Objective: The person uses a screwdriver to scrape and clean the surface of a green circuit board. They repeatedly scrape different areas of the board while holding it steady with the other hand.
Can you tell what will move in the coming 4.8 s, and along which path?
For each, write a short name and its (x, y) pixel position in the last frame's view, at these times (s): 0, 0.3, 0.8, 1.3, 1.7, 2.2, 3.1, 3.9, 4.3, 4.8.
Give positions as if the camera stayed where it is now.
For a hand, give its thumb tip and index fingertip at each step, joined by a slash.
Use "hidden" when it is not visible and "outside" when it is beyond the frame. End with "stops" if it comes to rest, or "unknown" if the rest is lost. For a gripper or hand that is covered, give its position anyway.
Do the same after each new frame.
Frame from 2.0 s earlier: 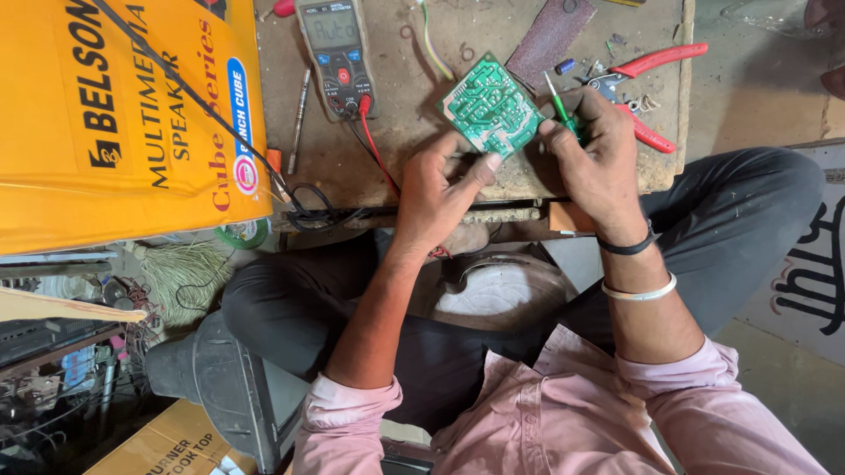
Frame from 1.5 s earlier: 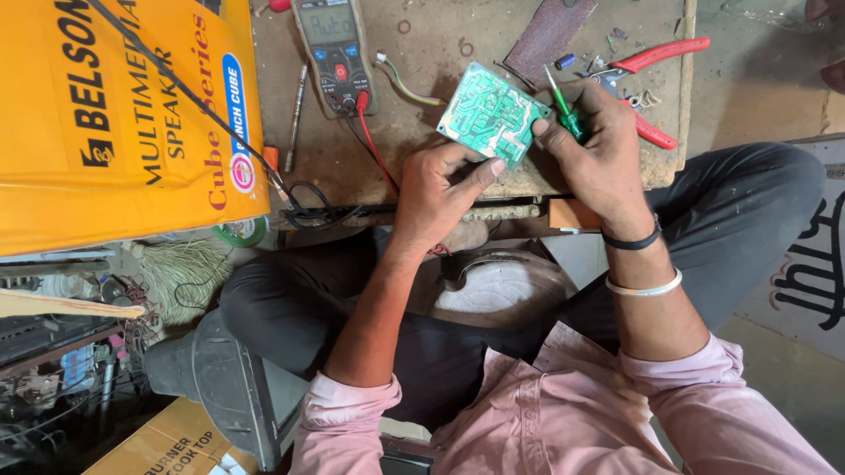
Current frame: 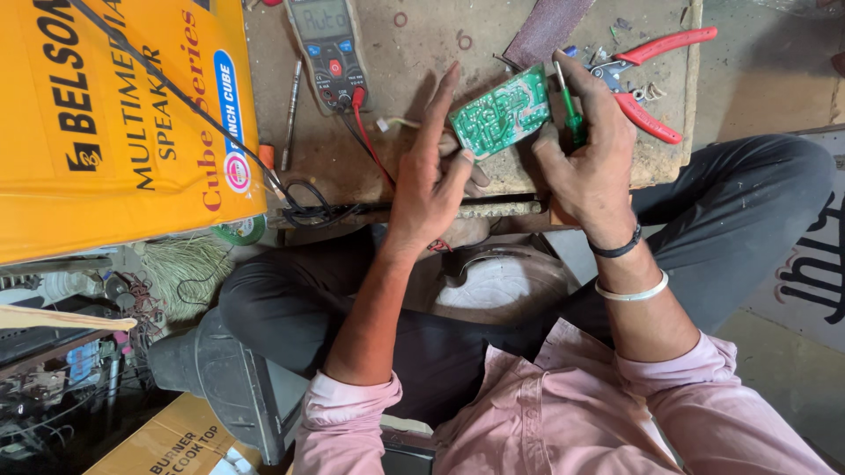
green-handled screwdriver: (569, 103) (565, 104) (557, 108) (539, 126) (540, 134) (546, 150) (540, 159) (522, 173) stops
left hand: (464, 150)/(450, 70) (470, 151)/(447, 69) (500, 155)/(444, 77) (497, 147)/(459, 91) (498, 148)/(457, 93) (512, 158)/(453, 98) (506, 153)/(462, 92) (498, 155)/(458, 104) stops
right hand: (550, 127)/(564, 65) (554, 126)/(552, 76) (537, 126)/(543, 77) (528, 125)/(523, 95) (525, 129)/(515, 106) (533, 146)/(523, 121) (527, 154)/(516, 132) (511, 166)/(501, 142) stops

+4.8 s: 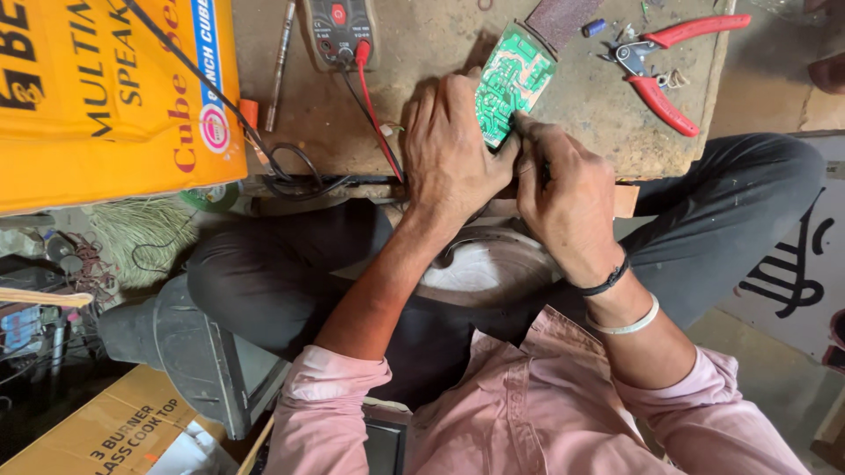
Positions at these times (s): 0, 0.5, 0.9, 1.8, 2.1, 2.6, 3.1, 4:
right hand: (527, 150)/(522, 126) (527, 146)/(520, 118) (526, 145)/(519, 119) (529, 137)/(541, 133) stops

